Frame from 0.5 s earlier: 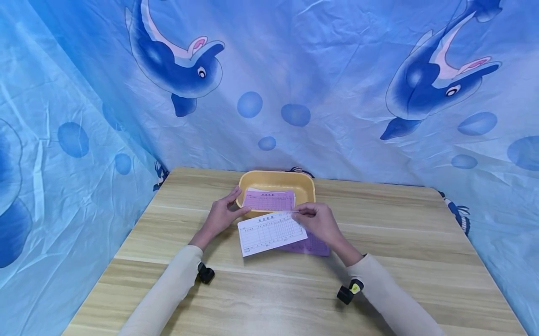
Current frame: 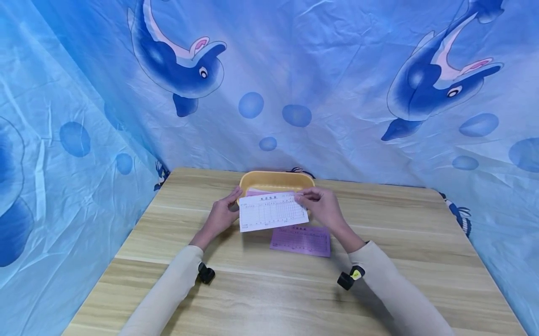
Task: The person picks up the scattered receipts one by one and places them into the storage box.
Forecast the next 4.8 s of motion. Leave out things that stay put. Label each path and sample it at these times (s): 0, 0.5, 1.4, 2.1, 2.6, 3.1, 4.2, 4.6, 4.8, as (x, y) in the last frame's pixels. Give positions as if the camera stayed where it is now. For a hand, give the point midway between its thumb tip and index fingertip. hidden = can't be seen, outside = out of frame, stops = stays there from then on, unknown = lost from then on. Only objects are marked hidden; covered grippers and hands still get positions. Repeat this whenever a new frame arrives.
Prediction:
white receipt: (273, 212) (275, 194) (271, 190) (267, 197) (270, 199) stops
right hand: (292, 198) (294, 182) (287, 181) (281, 187) (286, 183) (302, 189) (320, 228) (318, 233) (319, 234)

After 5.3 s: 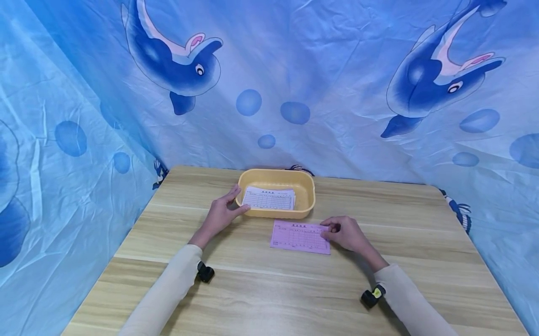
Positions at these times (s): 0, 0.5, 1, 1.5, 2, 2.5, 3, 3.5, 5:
pink receipt: (301, 237) (303, 237) (303, 234) (302, 230) (300, 221) (295, 200) (287, 185) (278, 185) (269, 199)
right hand: (318, 233) (319, 231) (318, 225) (319, 221) (317, 210) (313, 192) (305, 177) (294, 177) (310, 177)

